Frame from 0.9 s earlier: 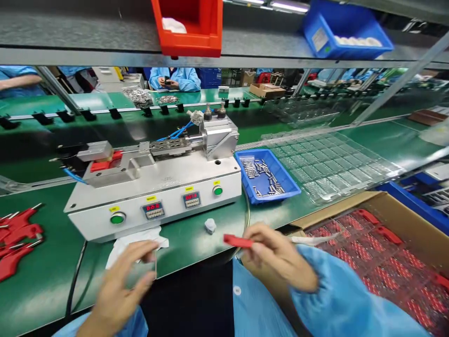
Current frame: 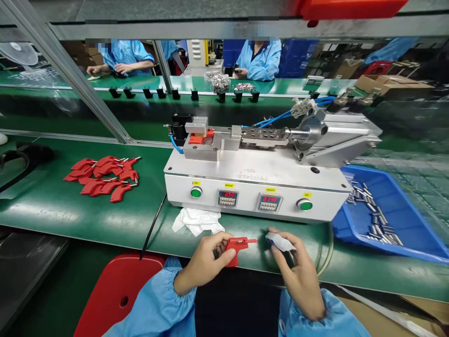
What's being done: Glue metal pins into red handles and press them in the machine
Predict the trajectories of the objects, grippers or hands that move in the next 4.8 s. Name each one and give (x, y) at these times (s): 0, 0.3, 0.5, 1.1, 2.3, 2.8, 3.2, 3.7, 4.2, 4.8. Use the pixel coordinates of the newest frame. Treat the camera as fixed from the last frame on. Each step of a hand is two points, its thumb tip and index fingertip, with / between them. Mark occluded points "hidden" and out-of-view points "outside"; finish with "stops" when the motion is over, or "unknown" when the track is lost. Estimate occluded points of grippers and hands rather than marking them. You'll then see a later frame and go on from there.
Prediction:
small white glue bottle: (280, 242) (293, 258) (286, 263) (282, 262) (286, 260) (280, 253) stops
red plastic handle: (201, 138) (201, 138) (201, 138) (201, 138) (201, 138) (201, 138) (201, 138) (201, 138) (201, 138) (203, 129)
red plastic handle: (236, 247) (229, 244) (228, 245) (228, 245) (228, 245) (226, 253) (224, 251) (227, 250) (237, 240) (237, 236)
small metal pin: hidden hidden hidden hidden hidden hidden hidden (388, 202) (230, 121) hidden
left hand: (234, 248)/(236, 242) (229, 246)/(230, 241) (228, 246)/(230, 241) (227, 246)/(229, 241) (228, 246)/(229, 241) (225, 252)/(224, 245) (225, 251)/(224, 244) (229, 248)/(230, 244) (235, 241)/(237, 239) (236, 236)/(238, 225)
right hand: (275, 241)/(274, 231) (285, 254)/(285, 241) (274, 256)/(274, 251) (272, 255)/(272, 252) (279, 257)/(276, 249) (281, 265)/(277, 243) (374, 222)/(368, 219) (414, 214)/(396, 203) (235, 122)/(230, 121) (214, 128)/(210, 129)

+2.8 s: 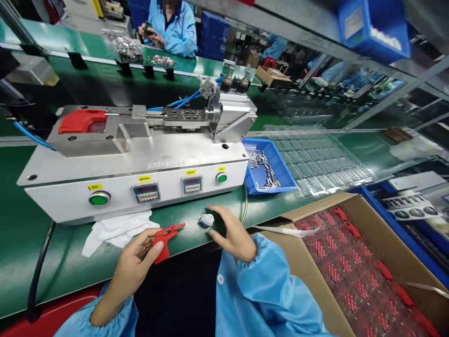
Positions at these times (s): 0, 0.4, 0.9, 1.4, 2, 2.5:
red plastic handle: (82, 121) (82, 121) (82, 121) (82, 121) (79, 103) (121, 107)
red plastic handle: (165, 240) (164, 239) (165, 236) (174, 223) (173, 219) (151, 210)
small metal pin: hidden hidden (263, 156) (125, 92) hidden hidden
left hand: (162, 239)/(164, 233) (162, 238)/(165, 231) (165, 234)/(170, 229) (172, 225)/(175, 221) (169, 220)/(174, 209) (141, 210)/(146, 193)
right hand: (213, 227)/(208, 210) (268, 172)/(265, 171) (270, 161)/(268, 156) (133, 94)/(127, 93) (108, 104)/(106, 105) (149, 103)/(154, 110)

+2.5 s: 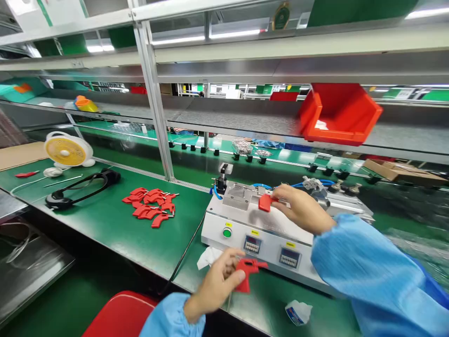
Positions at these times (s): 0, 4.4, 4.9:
red plastic handle: (266, 202) (298, 236) (298, 236)
red plastic handle: (246, 271) (252, 189) (252, 189)

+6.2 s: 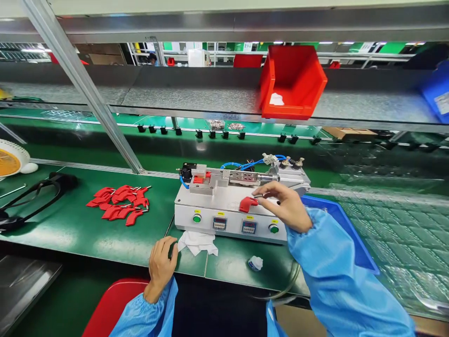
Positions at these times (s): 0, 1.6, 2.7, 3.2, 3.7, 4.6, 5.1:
red plastic handle: (201, 179) hidden hidden (145, 206) (146, 213) stops
red plastic handle: hidden hidden hidden hidden (279, 278) (208, 262) (216, 257)
right hand: (256, 195)/(259, 194) (375, 324)/(360, 315) unknown

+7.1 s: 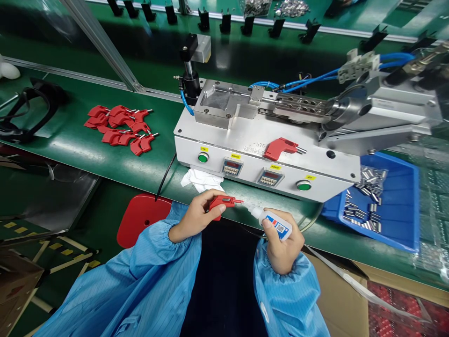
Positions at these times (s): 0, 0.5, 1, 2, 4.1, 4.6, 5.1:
small white glue bottle: (275, 223) (275, 224) (264, 214) (268, 210) (259, 220) stops
red plastic handle: (221, 203) (221, 203) (216, 198) (230, 97) hidden (217, 107) (217, 107)
left hand: (227, 203)/(227, 198) (227, 202)/(227, 198) (223, 202)/(221, 190) (226, 89)/(223, 95) unknown
right hand: (263, 215)/(262, 212) (263, 216)/(262, 213) (260, 214)/(260, 206) (264, 210)/(266, 203) outside unknown

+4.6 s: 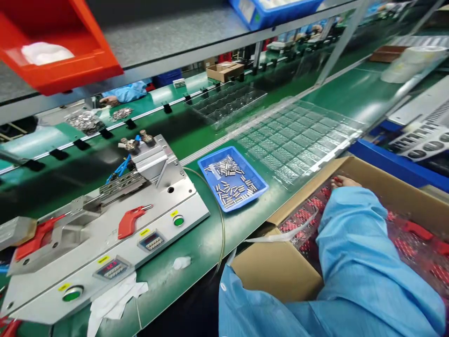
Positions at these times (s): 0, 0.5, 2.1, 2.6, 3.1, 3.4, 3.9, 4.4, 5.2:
small white glue bottle: (181, 263) (181, 263) (183, 259) (184, 257) (177, 260) (178, 256) (157, 272) stops
red plastic handle: hidden (298, 175) hidden hidden (148, 289) (141, 285) (130, 285) (129, 286) (130, 292)

